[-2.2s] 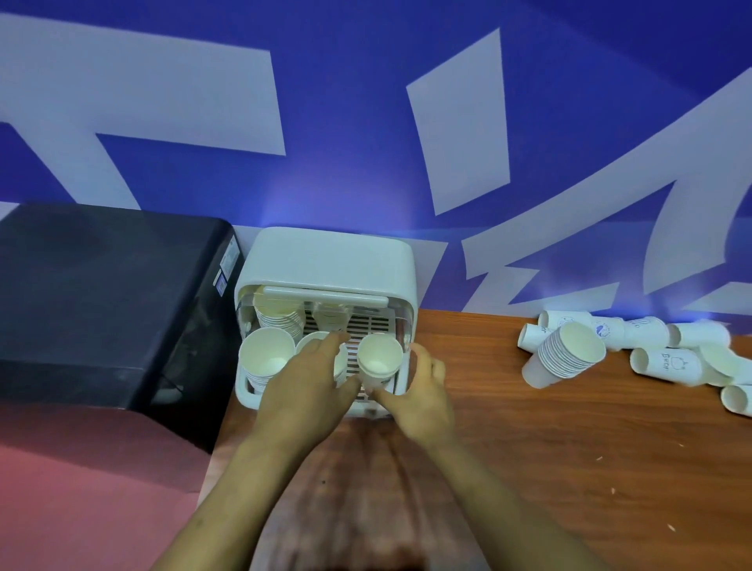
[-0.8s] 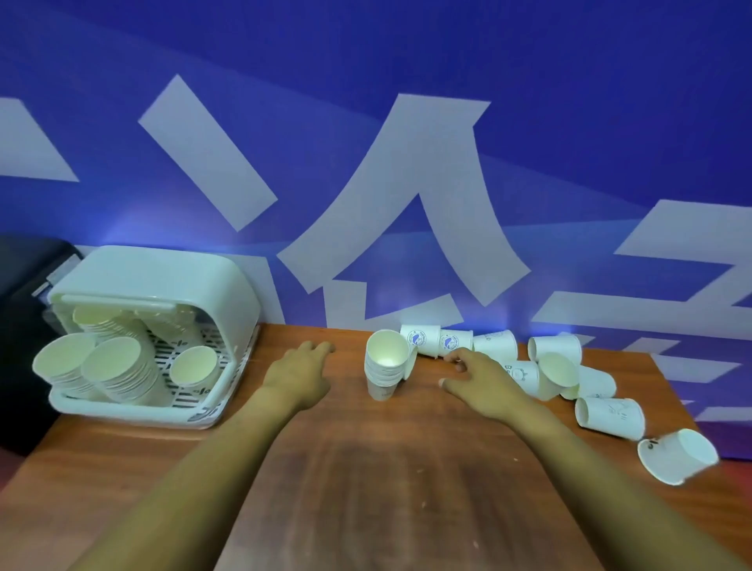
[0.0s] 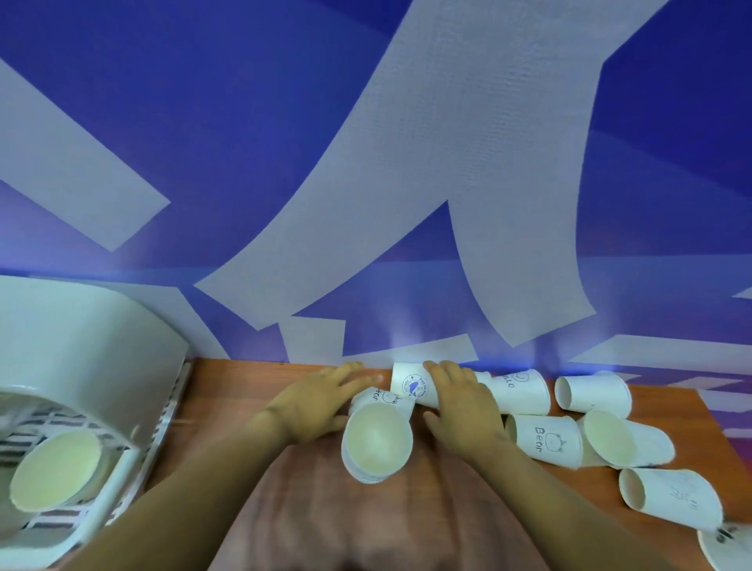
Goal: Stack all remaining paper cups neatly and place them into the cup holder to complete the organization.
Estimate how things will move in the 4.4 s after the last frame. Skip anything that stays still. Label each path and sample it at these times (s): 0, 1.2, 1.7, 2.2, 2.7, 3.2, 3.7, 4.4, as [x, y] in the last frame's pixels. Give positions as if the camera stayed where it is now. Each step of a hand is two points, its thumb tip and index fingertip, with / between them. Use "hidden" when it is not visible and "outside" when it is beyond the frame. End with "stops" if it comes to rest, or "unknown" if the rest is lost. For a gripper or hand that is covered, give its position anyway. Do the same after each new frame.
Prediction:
white paper cup with black drawing: [382, 401] [311, 384] [298, 452] outside outside outside [34, 488] outside
white paper cup with blue logo: [416, 383] [423, 378] [464, 437] [381, 524] outside [135, 543] [169, 521] [8, 488]
left hand: [365, 417]/[381, 373] [295, 424]/[292, 372] [285, 556]/[259, 480] outside outside outside [28, 519]/[23, 415] outside
right hand: [426, 405]/[427, 358] [439, 408]/[442, 359] [473, 496]/[494, 394] outside/[392, 498] outside outside/[98, 504] outside/[146, 477] outside

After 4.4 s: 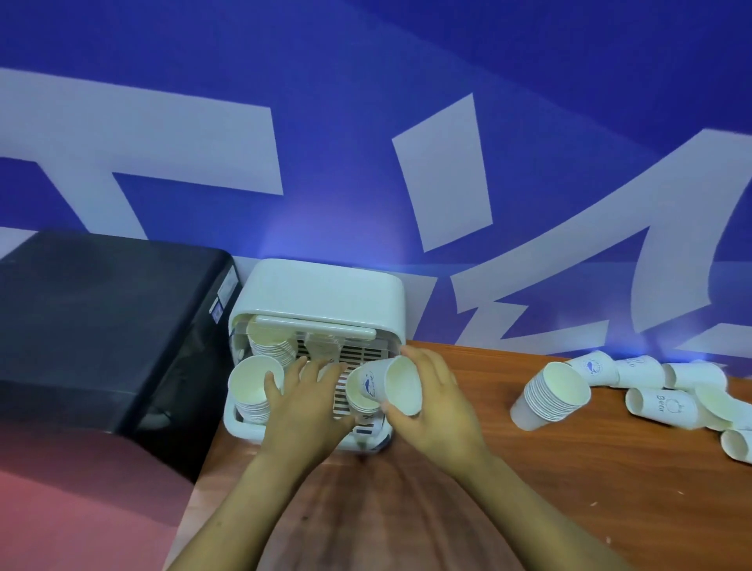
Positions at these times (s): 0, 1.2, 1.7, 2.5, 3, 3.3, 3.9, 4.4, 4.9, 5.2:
white paper cup with blue logo: [389, 383] [368, 388] stops
white paper cup with blue logo: [593, 369] [593, 369] [593, 369] [614, 368] [610, 379] [628, 384] [695, 442] [511, 460] [456, 476] [393, 443]
white paper cup marked Beer: [664, 406] [664, 406] [664, 406] [658, 405] [643, 409] [660, 400] [714, 435] [571, 446] [524, 452] [479, 449]
left hand: [358, 407]/[343, 354] [456, 461]/[449, 420] [632, 482]/[609, 443] [617, 382]/[605, 342] [616, 392]/[599, 356] [636, 398]/[613, 354] [701, 474]/[662, 404] [523, 480]/[481, 394] [469, 494]/[439, 423] [409, 461]/[378, 392]
right hand: [385, 402]/[398, 347] [499, 459]/[497, 438] [657, 467]/[642, 446] [685, 413]/[675, 377] [687, 412]/[659, 378] [699, 411]/[679, 372] outside [586, 473]/[584, 401] [530, 475]/[529, 411] [478, 468]/[478, 407]

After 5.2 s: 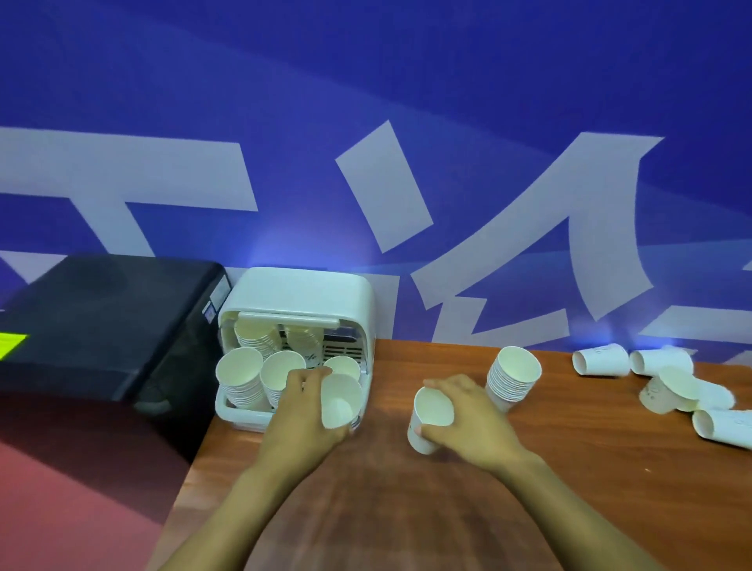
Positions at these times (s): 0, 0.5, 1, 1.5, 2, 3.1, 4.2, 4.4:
white paper cup with blue logo: [340, 401] [346, 366] [345, 355] [344, 370] [345, 366] [325, 344] hidden hidden
white paper cup marked Beer: [430, 418] [424, 390] [423, 397] [429, 402] [434, 403] [346, 362] [340, 372] [338, 372]
left hand: [356, 420]/[332, 364] [341, 386]/[343, 340] [341, 384]/[338, 342] [331, 408]/[337, 355] [322, 401]/[341, 359] [325, 384]/[318, 347] [298, 380]/[299, 353] [298, 382]/[300, 351]
right hand: [416, 425]/[421, 377] [409, 393]/[418, 352] [408, 400]/[419, 359] [414, 405]/[424, 364] [420, 406]/[431, 366] [332, 378]/[348, 335] [332, 386]/[339, 349] [323, 384]/[341, 347]

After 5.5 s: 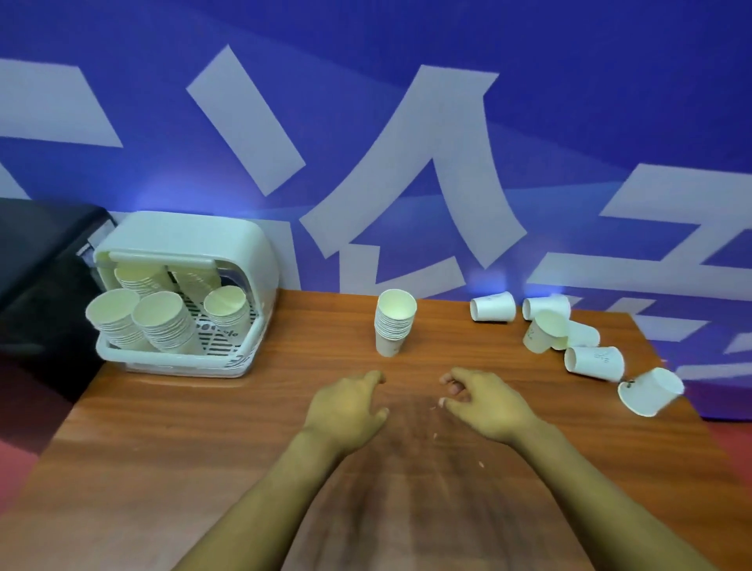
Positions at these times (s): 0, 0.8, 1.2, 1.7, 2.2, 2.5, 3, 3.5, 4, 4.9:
white paper cup marked Hello: [492, 308] [492, 308] [496, 307] [497, 324] [496, 329] [476, 341] [358, 355] [304, 372] [216, 326] [228, 319]
white paper cup with black lettering: [545, 331] [545, 331] [542, 329] [536, 334] [555, 320] [543, 329] [430, 347] [376, 362] [303, 327] [295, 328]
left hand: [390, 402]/[388, 370] [507, 341]/[496, 313] [504, 316]/[497, 286] [503, 328]/[494, 298] [522, 338]/[495, 301] [503, 361]/[475, 310] [374, 371]/[351, 327] [314, 395]/[292, 343] [213, 344]/[195, 290] [218, 326]/[221, 282]
right hand: [440, 399]/[439, 382] [555, 342]/[548, 322] [553, 325]/[550, 297] [543, 328]/[541, 298] [559, 321]/[566, 287] [549, 337]/[552, 302] [410, 356]/[432, 312] [355, 373]/[371, 333] [268, 333]/[293, 298] [261, 325]/[291, 294]

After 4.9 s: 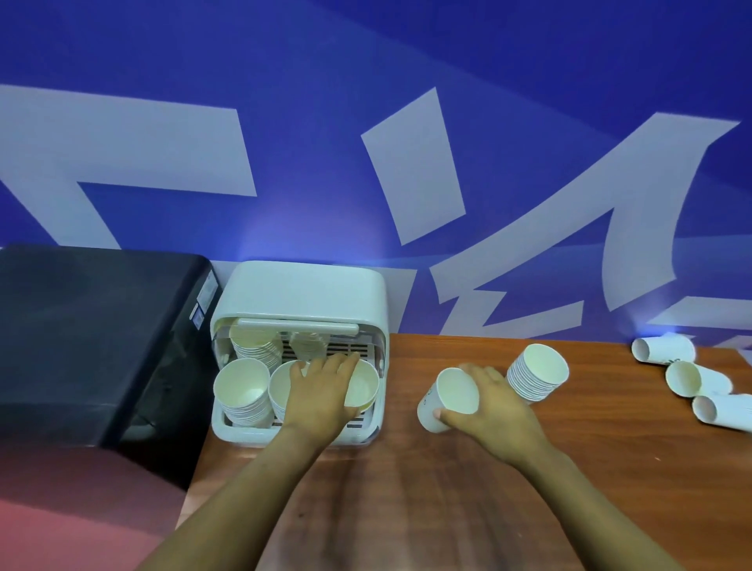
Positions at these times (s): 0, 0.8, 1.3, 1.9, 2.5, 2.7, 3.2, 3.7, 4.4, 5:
white paper cup marked Hello: [360, 385] [356, 362] [356, 362] [356, 362] hidden hidden hidden hidden hidden hidden
white paper cup with black lettering: [449, 399] [430, 396] [371, 378] [371, 379] [350, 359] stops
white paper cup with percent sign: outside outside outside outside outside outside outside outside outside [721, 453]
left hand: [362, 399]/[356, 345] [365, 405]/[352, 341] [336, 411]/[325, 352] [318, 403]/[310, 351] [325, 401]/[319, 350] [364, 415]/[355, 365] [588, 482]/[567, 444] [666, 489]/[643, 452] outside outside/[745, 396]
right hand: [436, 409]/[454, 365] [418, 414]/[438, 354] [360, 407]/[377, 352] [351, 405]/[376, 352] [374, 417]/[375, 369] [416, 431]/[413, 397] [630, 495]/[612, 465] [742, 502]/[722, 475] outside outside

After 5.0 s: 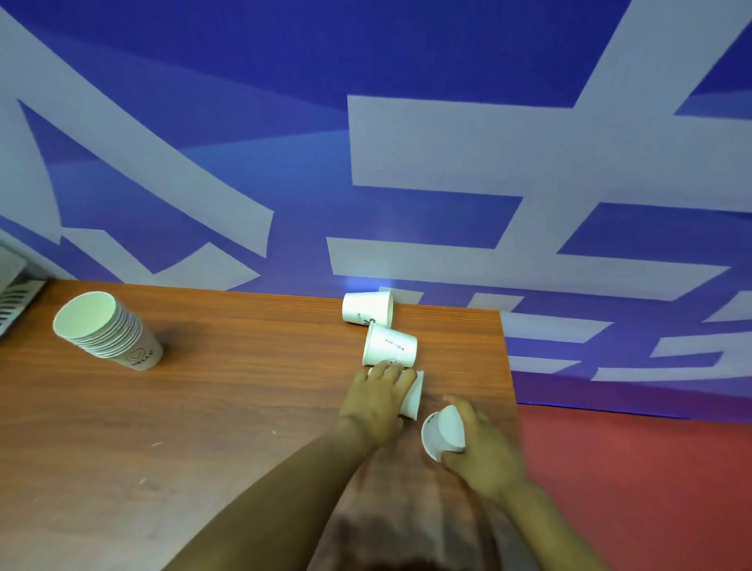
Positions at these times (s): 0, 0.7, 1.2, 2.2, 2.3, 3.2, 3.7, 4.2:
white paper cup with Hi doodle: [407, 394] [300, 419] [74, 451] outside outside outside outside outside
white paper cup with percent sign: [443, 432] [394, 398] [248, 415] [80, 415] [69, 397] [37, 378] [43, 381] [8, 373]
left hand: [399, 409]/[410, 368] [294, 462]/[280, 386] [49, 501]/[41, 418] outside outside outside outside outside
right hand: [440, 450]/[445, 393] [361, 451]/[375, 378] [125, 483]/[153, 427] outside outside outside outside outside

